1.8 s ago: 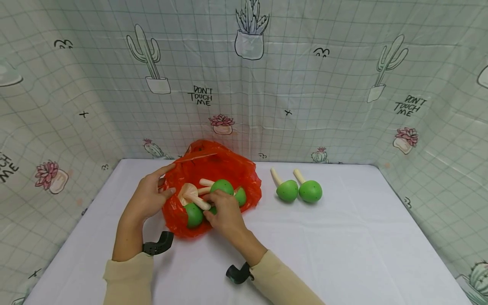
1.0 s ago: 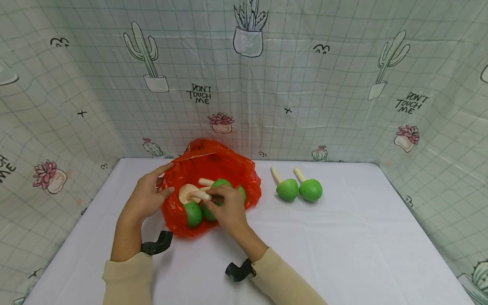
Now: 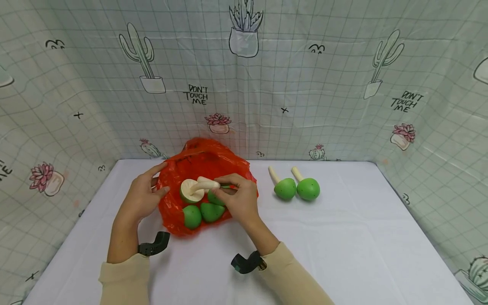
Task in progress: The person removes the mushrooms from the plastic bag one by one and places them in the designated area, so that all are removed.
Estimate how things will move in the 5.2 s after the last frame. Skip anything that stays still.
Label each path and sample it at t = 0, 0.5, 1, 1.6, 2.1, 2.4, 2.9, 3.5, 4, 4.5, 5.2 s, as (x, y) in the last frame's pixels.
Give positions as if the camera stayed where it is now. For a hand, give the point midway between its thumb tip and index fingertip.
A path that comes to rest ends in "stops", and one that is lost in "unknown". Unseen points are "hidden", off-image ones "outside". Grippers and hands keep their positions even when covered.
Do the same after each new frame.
green-capped toy mushroom: (195, 188) (196, 185) (202, 175) (228, 158) (263, 146) (281, 145) (300, 150) (309, 157) (312, 165) (313, 168) (316, 172)
right hand: (216, 184) (220, 180) (232, 171) (264, 156) (296, 149) (312, 148) (328, 153) (335, 160) (337, 168) (340, 172) (338, 185)

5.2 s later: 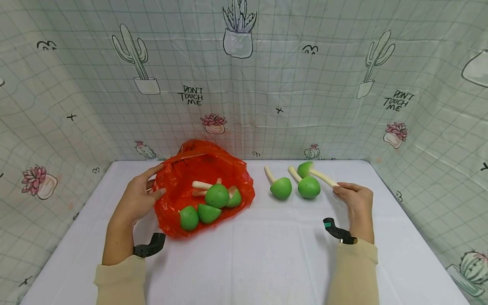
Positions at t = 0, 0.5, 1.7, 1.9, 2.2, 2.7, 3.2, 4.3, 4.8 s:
right hand: (333, 184) (332, 192) (324, 172) (313, 166) (289, 164) (247, 174) (223, 190) (218, 193) (218, 193)

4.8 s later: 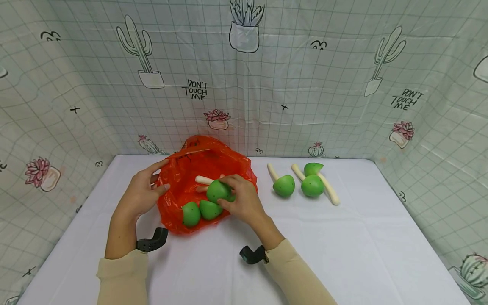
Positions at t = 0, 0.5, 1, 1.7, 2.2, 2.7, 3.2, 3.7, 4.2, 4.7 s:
green-capped toy mushroom: (217, 189) (215, 189) (211, 187) (216, 179) (225, 170) (246, 161) (275, 162) (297, 168) (308, 176) (310, 184)
right hand: (221, 189) (220, 189) (219, 186) (224, 178) (235, 169) (256, 162) (283, 163) (306, 169) (316, 176) (317, 184)

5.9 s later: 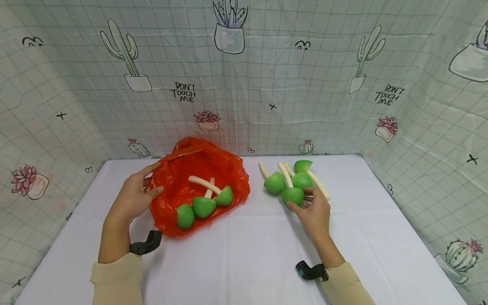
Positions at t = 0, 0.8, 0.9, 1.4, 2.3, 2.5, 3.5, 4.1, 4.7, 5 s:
right hand: (298, 195) (298, 194) (300, 193) (298, 183) (240, 183) (233, 185) (226, 190) stops

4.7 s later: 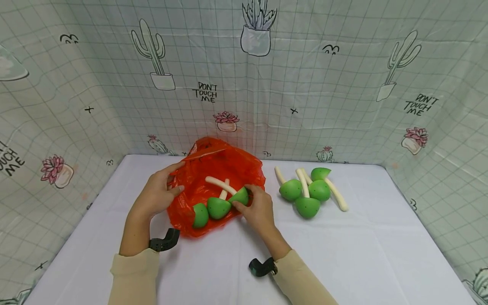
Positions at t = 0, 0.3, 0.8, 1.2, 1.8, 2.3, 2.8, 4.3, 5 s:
green-capped toy mushroom: (236, 195) (237, 193) (236, 190) (238, 187) (243, 183) (255, 176) (280, 167) (349, 171) (358, 180)
right hand: (241, 193) (242, 192) (242, 189) (243, 186) (248, 183) (262, 175) (288, 167) (355, 170) (366, 178)

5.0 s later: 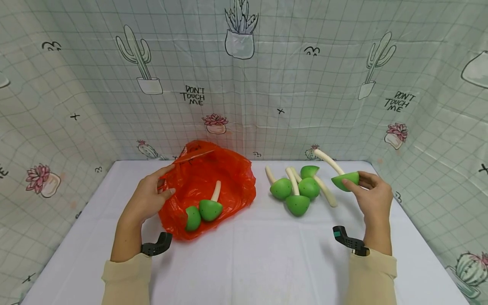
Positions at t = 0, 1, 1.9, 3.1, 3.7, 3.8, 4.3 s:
green-capped toy mushroom: (343, 175) (349, 190) (345, 201) (340, 202) stops
right hand: (351, 174) (357, 189) (351, 197) (355, 182) (328, 168) (321, 168) (281, 172)

